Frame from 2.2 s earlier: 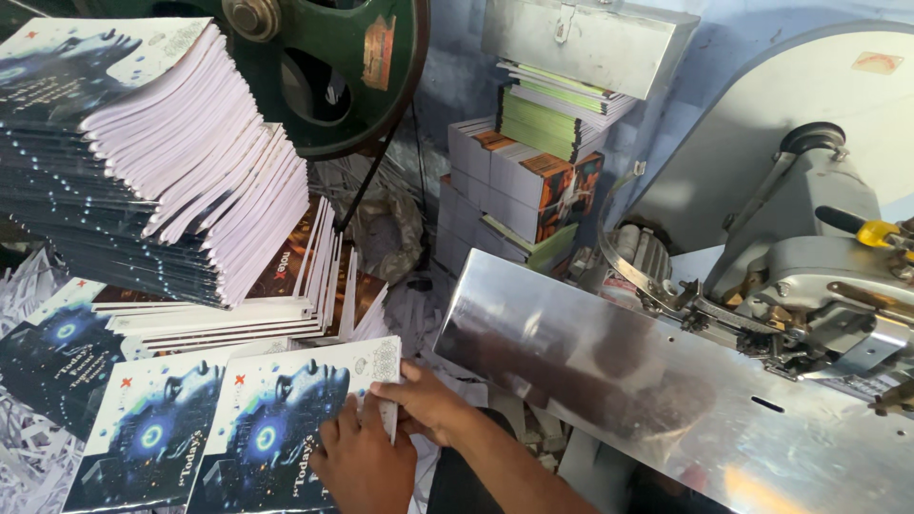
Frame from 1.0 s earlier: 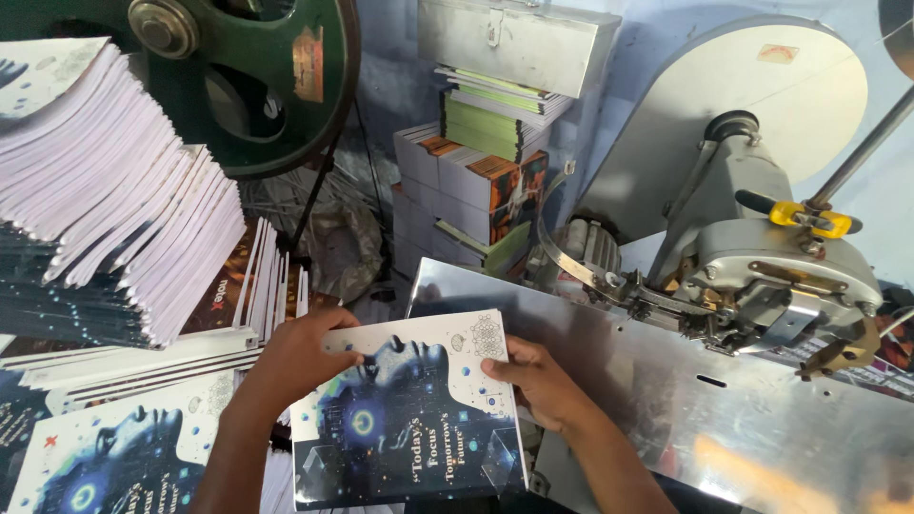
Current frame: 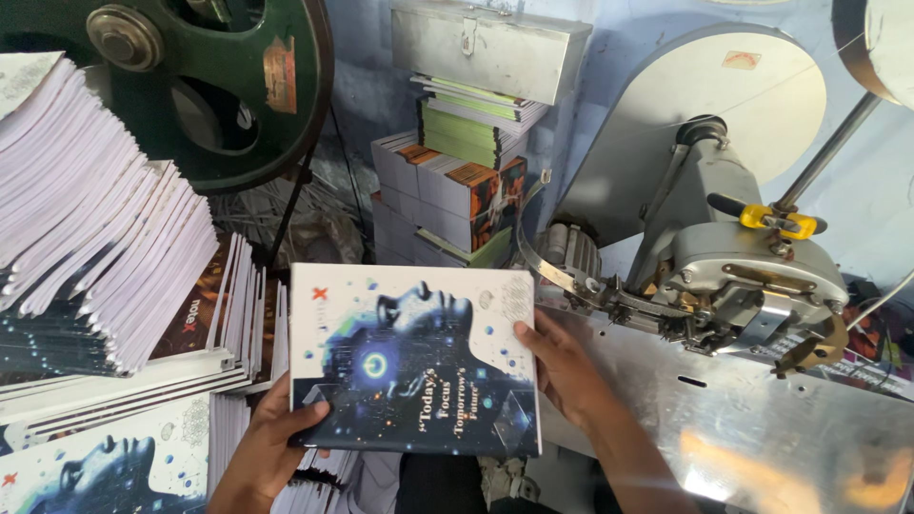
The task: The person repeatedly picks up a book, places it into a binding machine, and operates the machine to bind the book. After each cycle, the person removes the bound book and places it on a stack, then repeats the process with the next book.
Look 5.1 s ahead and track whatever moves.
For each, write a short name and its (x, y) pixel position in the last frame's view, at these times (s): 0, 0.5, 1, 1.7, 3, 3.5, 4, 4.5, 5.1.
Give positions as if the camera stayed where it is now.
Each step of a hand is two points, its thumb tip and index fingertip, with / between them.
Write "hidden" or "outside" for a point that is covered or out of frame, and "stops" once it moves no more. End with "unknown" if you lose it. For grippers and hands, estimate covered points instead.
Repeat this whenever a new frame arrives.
notebook with blue face cover: (414, 358) (381, 339) (363, 333) (387, 302) (446, 344) (475, 351) (494, 359) (527, 366) (562, 377)
left hand: (323, 406)/(327, 364) (288, 397)/(290, 369) (257, 379)/(264, 356) (268, 307)/(278, 294) (391, 284)/(388, 279) (416, 290)/(398, 266) (433, 302)/(426, 277) (460, 305)/(452, 279) (495, 316)/(487, 289)
right hand: (519, 328)/(514, 309) (499, 398)/(485, 365) (489, 396)/(481, 374) (481, 368)/(477, 356) (532, 325)/(536, 342) (556, 331)/(560, 349) (585, 337)/(589, 353) (620, 343)/(622, 358) (662, 354)/(662, 368)

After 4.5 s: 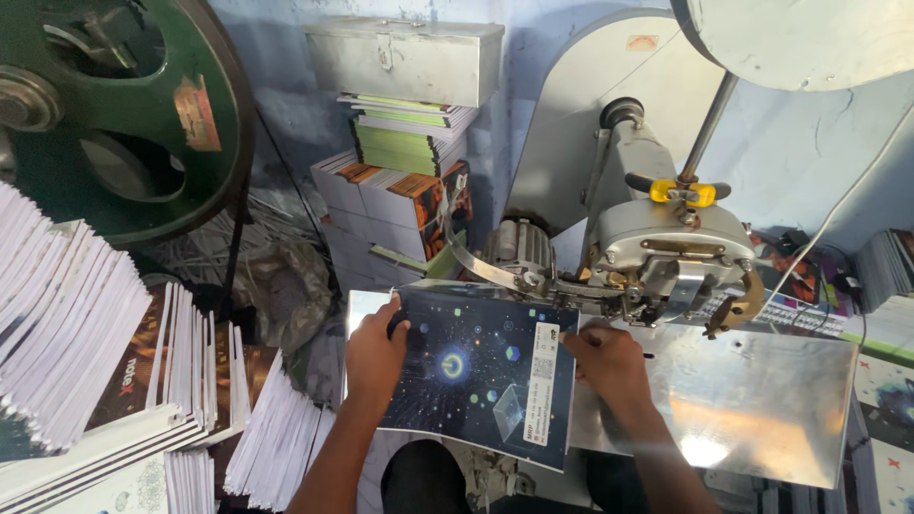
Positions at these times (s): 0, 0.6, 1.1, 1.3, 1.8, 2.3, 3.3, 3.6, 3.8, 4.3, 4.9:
notebook with blue face cover: (478, 374) (514, 379) (547, 382) (555, 379) (568, 378) (581, 378) (587, 378) (595, 380) (606, 384) (636, 385) (648, 388)
left hand: (404, 323)/(394, 298) (440, 329)/(429, 302) (471, 330)/(460, 302) (479, 331)/(468, 302) (491, 332)/(480, 303) (503, 334)/(491, 308) (508, 337)/(498, 306) (512, 342)/(506, 312) (522, 346)/(516, 315) (551, 347)/(547, 316) (564, 351)/(558, 317)
right hand: (565, 337)/(570, 350) (607, 341)/(611, 354) (639, 343)/(645, 355) (648, 346)/(659, 354) (657, 359)/(678, 313) (664, 360)/(675, 307) (671, 360)/(679, 309) (675, 349)/(687, 311) (673, 343)/(686, 311) (665, 346)/(682, 310) (676, 346)/(695, 313)

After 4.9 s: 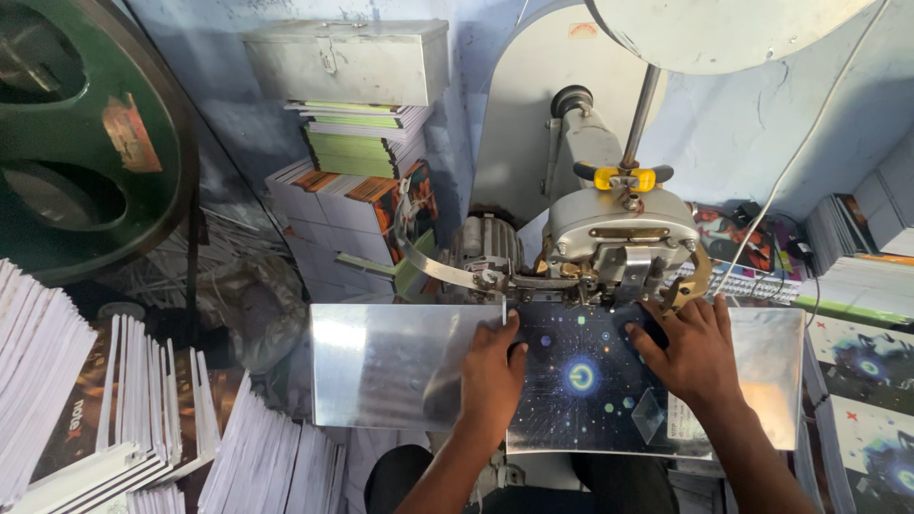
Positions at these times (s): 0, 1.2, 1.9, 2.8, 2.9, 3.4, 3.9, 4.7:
notebook with blue face cover: (607, 377) (641, 378) (665, 377) (678, 378) (678, 378) (689, 374) (711, 374) (803, 362)
left hand: (522, 347)/(515, 314) (549, 347)/(547, 315) (568, 350)/(570, 316) (581, 347)/(583, 317) (581, 349)/(583, 318) (593, 367)/(585, 313) (616, 394)/(606, 333) (737, 435)/(727, 374)
right hand: (632, 332)/(649, 298) (598, 343)/(629, 301) (620, 345)/(650, 300) (630, 345)/(659, 304) (631, 345)/(659, 302) (682, 354)/(679, 313) (718, 342)/(707, 292) (845, 353)/(864, 339)

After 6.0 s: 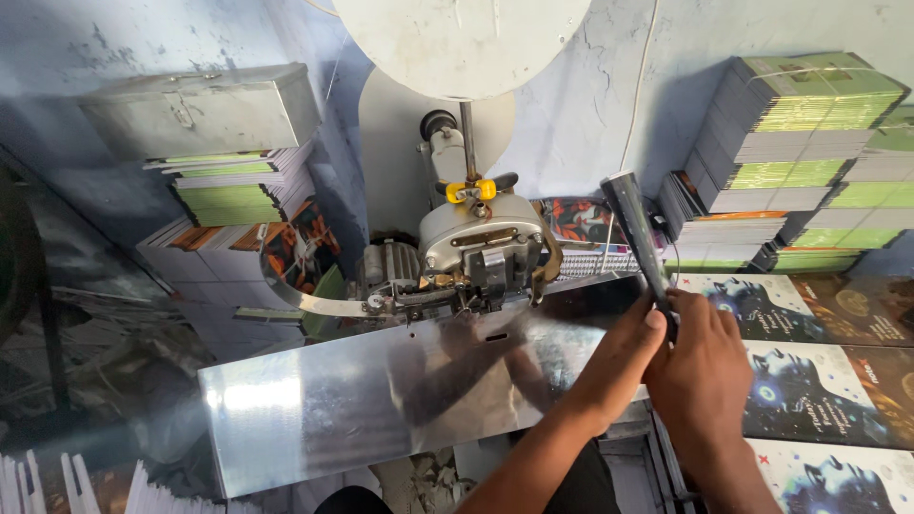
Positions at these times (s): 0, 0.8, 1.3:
notebook with blue face cover: (650, 271) (674, 289) (683, 270)
left hand: (655, 318)/(676, 294) (614, 300)/(627, 308) (602, 288)/(620, 297)
right hand: (660, 324)/(674, 303) (653, 328)/(653, 290) (761, 335)/(765, 328)

